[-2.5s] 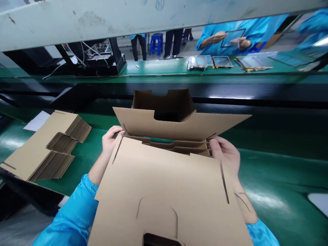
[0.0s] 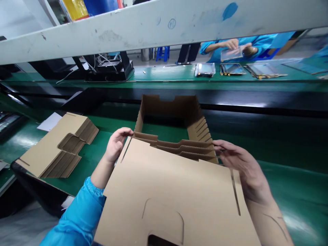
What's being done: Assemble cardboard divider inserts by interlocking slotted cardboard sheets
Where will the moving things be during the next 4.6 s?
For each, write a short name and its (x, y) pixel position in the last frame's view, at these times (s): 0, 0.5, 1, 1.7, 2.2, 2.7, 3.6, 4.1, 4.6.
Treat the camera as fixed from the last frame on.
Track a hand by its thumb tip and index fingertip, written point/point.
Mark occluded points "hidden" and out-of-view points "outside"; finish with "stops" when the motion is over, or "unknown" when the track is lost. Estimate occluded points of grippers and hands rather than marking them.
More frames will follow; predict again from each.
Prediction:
slotted cardboard divider assembly: (172, 137) (172, 137) (172, 137) (172, 137) (172, 137) (172, 137) (173, 147) (172, 151) (171, 150)
slotted cardboard sheet: (172, 184) (174, 170) (175, 164) (179, 133) (178, 138) (177, 139) (170, 146) stops
left hand: (121, 142)/(129, 130) (124, 139)/(130, 130) (131, 139)/(131, 134) (134, 134)/(133, 131) (133, 138)/(134, 138) (133, 138)/(134, 138) (138, 142)/(136, 140) (114, 179)/(137, 141) (118, 181)/(139, 143)
right hand: (243, 178)/(221, 147) (223, 152)/(223, 144) (218, 155)/(219, 151) (213, 151)/(217, 149) (213, 154)/(213, 154) (212, 155)/(212, 155) (203, 162)/(201, 155) (259, 222)/(222, 167) (221, 209)/(211, 173)

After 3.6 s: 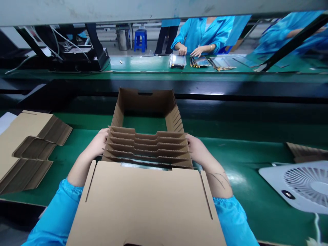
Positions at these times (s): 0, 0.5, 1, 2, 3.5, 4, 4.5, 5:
slotted cardboard divider assembly: (148, 137) (145, 141) (146, 140) (146, 127) (147, 146) (147, 146) (147, 146) (147, 143)
small stack of cardboard sheets: (146, 208) (146, 208) (146, 208) (152, 172) (146, 194) stops
slotted cardboard sheet: (146, 205) (146, 205) (146, 205) (154, 165) (159, 130) (150, 140) (150, 142) (147, 145)
left hand: (117, 136)/(115, 135) (88, 179)/(114, 136) (94, 181)/(116, 138) (105, 132)/(111, 125) (105, 142)/(103, 142) (105, 140)/(105, 137) (106, 139)/(104, 138) (113, 147)/(113, 143)
right hand: (177, 146)/(175, 141) (213, 187)/(190, 148) (190, 183)/(181, 155) (190, 141)/(190, 133) (186, 144)/(190, 146) (186, 145)/(191, 144) (184, 146)/(188, 145) (178, 152)/(180, 153)

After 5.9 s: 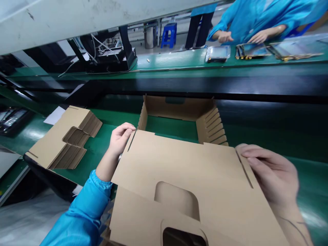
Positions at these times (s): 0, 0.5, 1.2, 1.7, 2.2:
slotted cardboard divider assembly: (179, 130) (179, 130) (179, 130) (179, 130) (179, 144)
slotted cardboard sheet: (182, 172) (191, 131) (188, 138) (186, 138) (178, 143)
left hand: (131, 129)/(134, 129) (134, 130)/(133, 133) (135, 132)/(133, 131) (136, 131)/(133, 132) (139, 139)/(137, 138)
right hand: (238, 156)/(241, 157) (228, 152)/(235, 154) (231, 153)/(234, 151) (226, 152)/(229, 151) (216, 158)/(219, 160)

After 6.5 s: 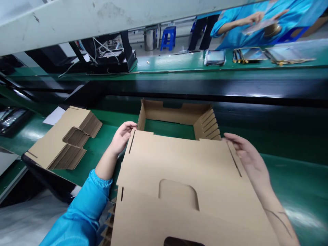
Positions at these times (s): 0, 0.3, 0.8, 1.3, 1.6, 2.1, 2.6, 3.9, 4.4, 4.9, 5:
slotted cardboard divider assembly: (177, 128) (177, 128) (177, 128) (177, 128) (177, 128) (177, 128) (174, 149) (172, 150) (172, 149) (173, 169) (173, 172)
small stack of cardboard sheets: (184, 222) (184, 222) (184, 222) (184, 222) (184, 222) (184, 222) (184, 222) (184, 222) (184, 222) (178, 171) (177, 170)
slotted cardboard sheet: (180, 169) (178, 162) (189, 147) (182, 125) (182, 134) (180, 132) (175, 137) (175, 139) (175, 139) hidden hidden
slotted cardboard sheet: hidden hidden (184, 203) (184, 203) (184, 203) (184, 203) (184, 203) (184, 203) (184, 203) (176, 168) (175, 166)
left hand: (130, 134)/(135, 126) (131, 127)/(134, 127) (133, 130)/(132, 130) (134, 127)/(134, 127) (136, 129)/(134, 130) (134, 130)/(134, 131) (131, 137)/(135, 127) (113, 178)/(140, 137) (118, 178)/(142, 133) (129, 132)/(135, 122) (130, 129)/(136, 124)
right hand: (231, 147)/(223, 136) (228, 147)/(225, 149) (226, 151)/(224, 148) (223, 146)/(222, 144) (219, 149)/(219, 147) (216, 151)/(214, 149) (224, 149)/(216, 142) unknown

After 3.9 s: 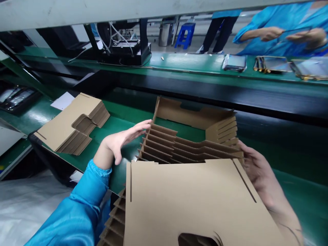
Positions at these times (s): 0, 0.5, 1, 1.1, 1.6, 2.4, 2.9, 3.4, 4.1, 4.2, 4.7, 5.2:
slotted cardboard divider assembly: (190, 150) (189, 150) (184, 169) (184, 173) (185, 188) (183, 202) stops
small stack of cardboard sheets: (195, 204) (195, 204) (189, 172) (188, 170) (192, 177) (200, 180) stops
slotted cardboard sheet: (195, 200) (195, 200) (189, 169) (188, 167) (191, 171) (198, 158) (193, 166) (190, 163) (216, 127) (212, 121) (207, 119) (200, 126)
left hand: (122, 169)/(152, 133) (127, 170)/(154, 129) (142, 126)/(147, 117) (143, 124)/(147, 119) (136, 127)/(148, 123) (148, 121)/(148, 122) (142, 129)/(146, 125) (145, 126)/(145, 123) (150, 118)/(146, 122) stops

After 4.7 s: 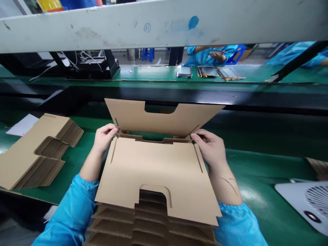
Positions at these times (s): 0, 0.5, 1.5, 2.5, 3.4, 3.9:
slotted cardboard sheet: (160, 122) (158, 128) (157, 137) hidden hidden hidden
slotted cardboard sheet: (156, 169) (156, 169) (156, 169) (156, 149) (161, 118) (155, 123)
left hand: (119, 129)/(117, 132) (120, 130)/(117, 132) (121, 138)/(122, 133) (116, 127)/(119, 125) (120, 127)/(118, 127) (120, 128)/(117, 129)
right hand: (190, 134)/(191, 136) (189, 136)/(191, 137) (182, 145)/(183, 143) unknown

